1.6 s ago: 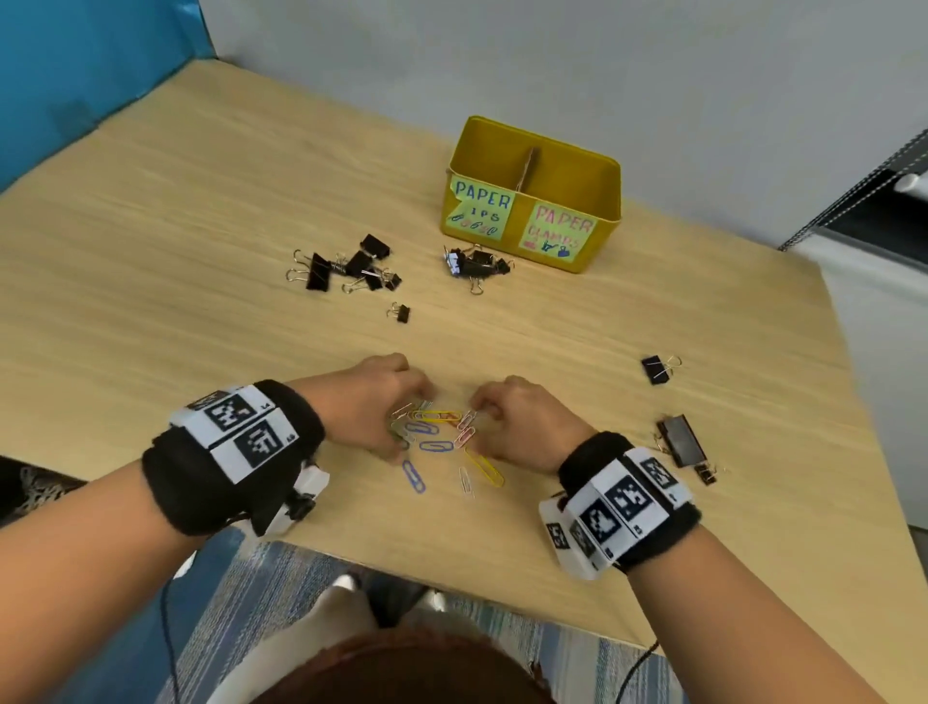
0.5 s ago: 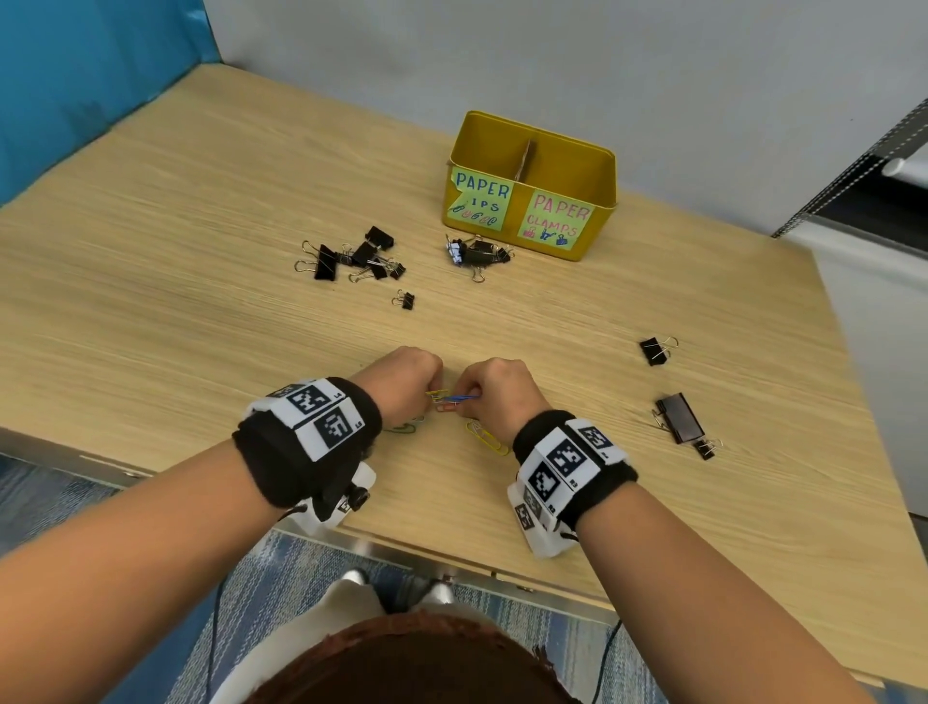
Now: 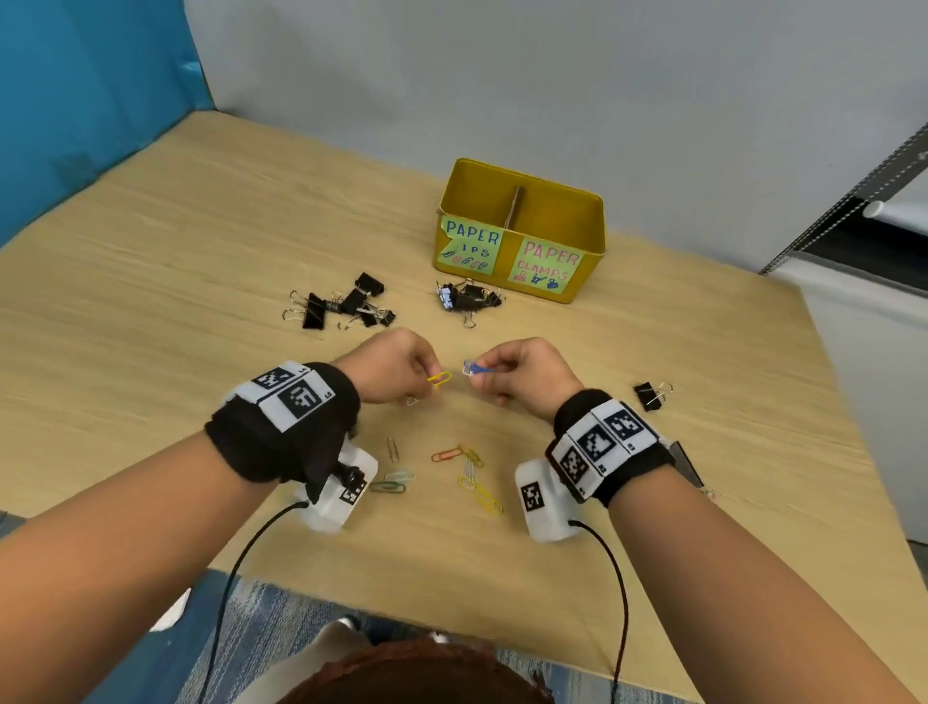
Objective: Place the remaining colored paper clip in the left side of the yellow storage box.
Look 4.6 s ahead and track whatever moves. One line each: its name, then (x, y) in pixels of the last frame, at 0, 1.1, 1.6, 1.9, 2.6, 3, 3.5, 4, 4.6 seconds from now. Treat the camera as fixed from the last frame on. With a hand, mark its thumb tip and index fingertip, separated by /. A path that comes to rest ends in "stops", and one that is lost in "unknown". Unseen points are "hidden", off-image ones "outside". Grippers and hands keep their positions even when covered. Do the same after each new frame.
green paper clip: (387, 486) (387, 486) (403, 474) (408, 483) (434, 468) (450, 460) (447, 466) (382, 405) hidden
yellow paper clips: (486, 498) (486, 498) (466, 468) (457, 470) (487, 498) (491, 481) (480, 467) (457, 480) (449, 478)
left hand: (430, 391)/(438, 384) (407, 447)/(427, 414) (395, 481)/(403, 465) (393, 475)/(402, 480) (423, 463)/(433, 463) (448, 466)/(447, 442) (431, 450)/(432, 439) (384, 406)/(379, 401) (365, 380)/(357, 374)
right hand: (472, 381)/(471, 372) (469, 425)/(459, 399) (461, 490)/(453, 453) (472, 478)/(449, 456) (486, 483)/(483, 475) (488, 481)/(491, 462) (497, 461)/(477, 458) (465, 480)/(457, 472) (459, 475)/(447, 470)

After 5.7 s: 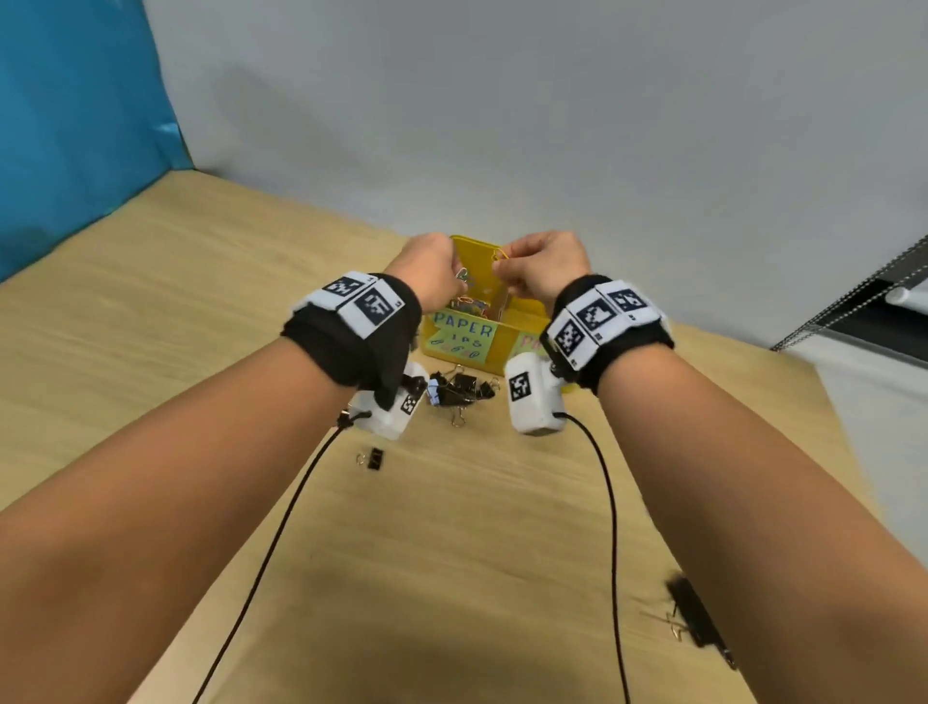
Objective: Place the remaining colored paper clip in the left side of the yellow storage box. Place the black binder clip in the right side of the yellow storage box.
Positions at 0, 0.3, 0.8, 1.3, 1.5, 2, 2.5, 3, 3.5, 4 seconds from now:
bunch of black and silver binder clips: (460, 389) (460, 389) (458, 393) (462, 403) (452, 414) (559, 338) stops
bunch of black binder clips: (311, 416) (311, 416) (311, 416) (311, 416) (311, 416) (311, 416) (311, 416) (339, 411) (405, 431) (407, 424)
few small black binder clips: hidden hidden hidden hidden hidden (467, 416) (467, 416) (428, 424) (462, 437) (463, 440)
left hand: (468, 280)/(458, 274) (474, 269)/(462, 276) (441, 425)/(463, 365) (441, 406)/(456, 392) (434, 418)/(443, 395) (520, 342)/(521, 311) (441, 352)/(441, 309) (323, 432)/(335, 381) (391, 436)/(404, 431) (399, 429)/(410, 428)
right hand: (491, 271)/(497, 263) (487, 261)/(484, 256) (449, 419)/(469, 367) (471, 429)/(463, 373) (448, 429)/(450, 388) (535, 358)/(539, 322) (530, 321)/(515, 309) (444, 429)/(420, 404) (470, 439)/(454, 430) (461, 448)/(449, 431)

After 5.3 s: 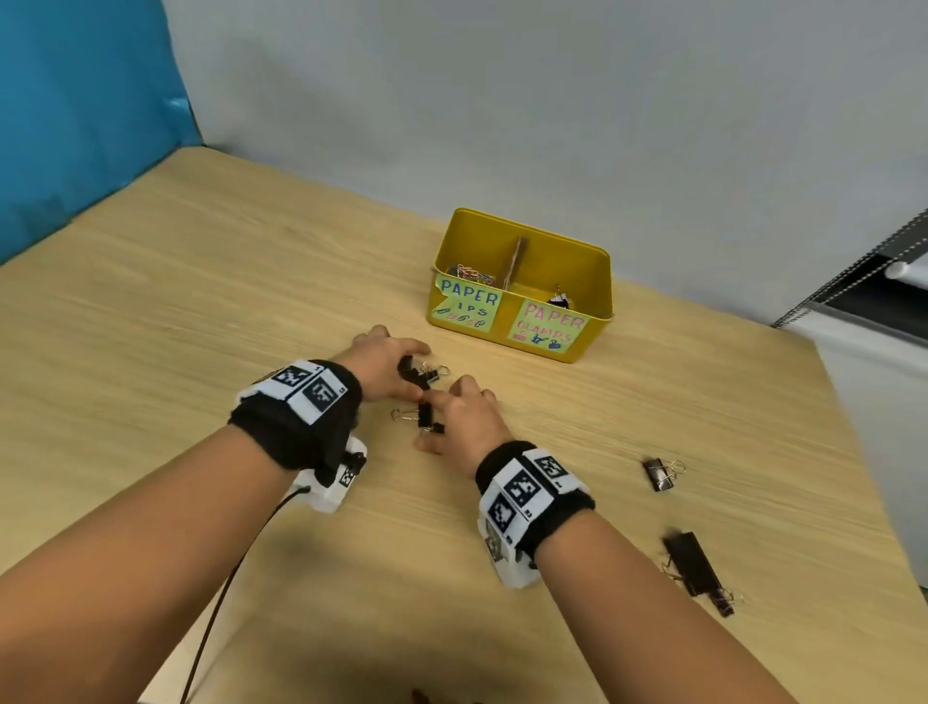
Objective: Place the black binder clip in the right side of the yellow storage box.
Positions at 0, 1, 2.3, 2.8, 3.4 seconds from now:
bunch of black binder clips: (415, 373) (444, 395) hidden hidden hidden
small black binder clip: (436, 428) (509, 452) hidden hidden hidden
medium black binder clip: (658, 473) (658, 473) (649, 503) (765, 597) (663, 515)
large black binder clip: (690, 562) (690, 562) hidden (718, 595) (620, 484)
small black binder clip: (722, 601) (722, 601) (722, 601) (722, 601) (680, 548)
left hand: (421, 396)/(426, 349) (444, 404)/(455, 386) (453, 403)/(460, 401) (699, 566)/(693, 569) (607, 486)/(605, 485)
right hand: (416, 439)/(424, 394) (491, 433)/(490, 405) (641, 492)/(636, 483) (758, 571)/(743, 554) (669, 518)/(663, 510)

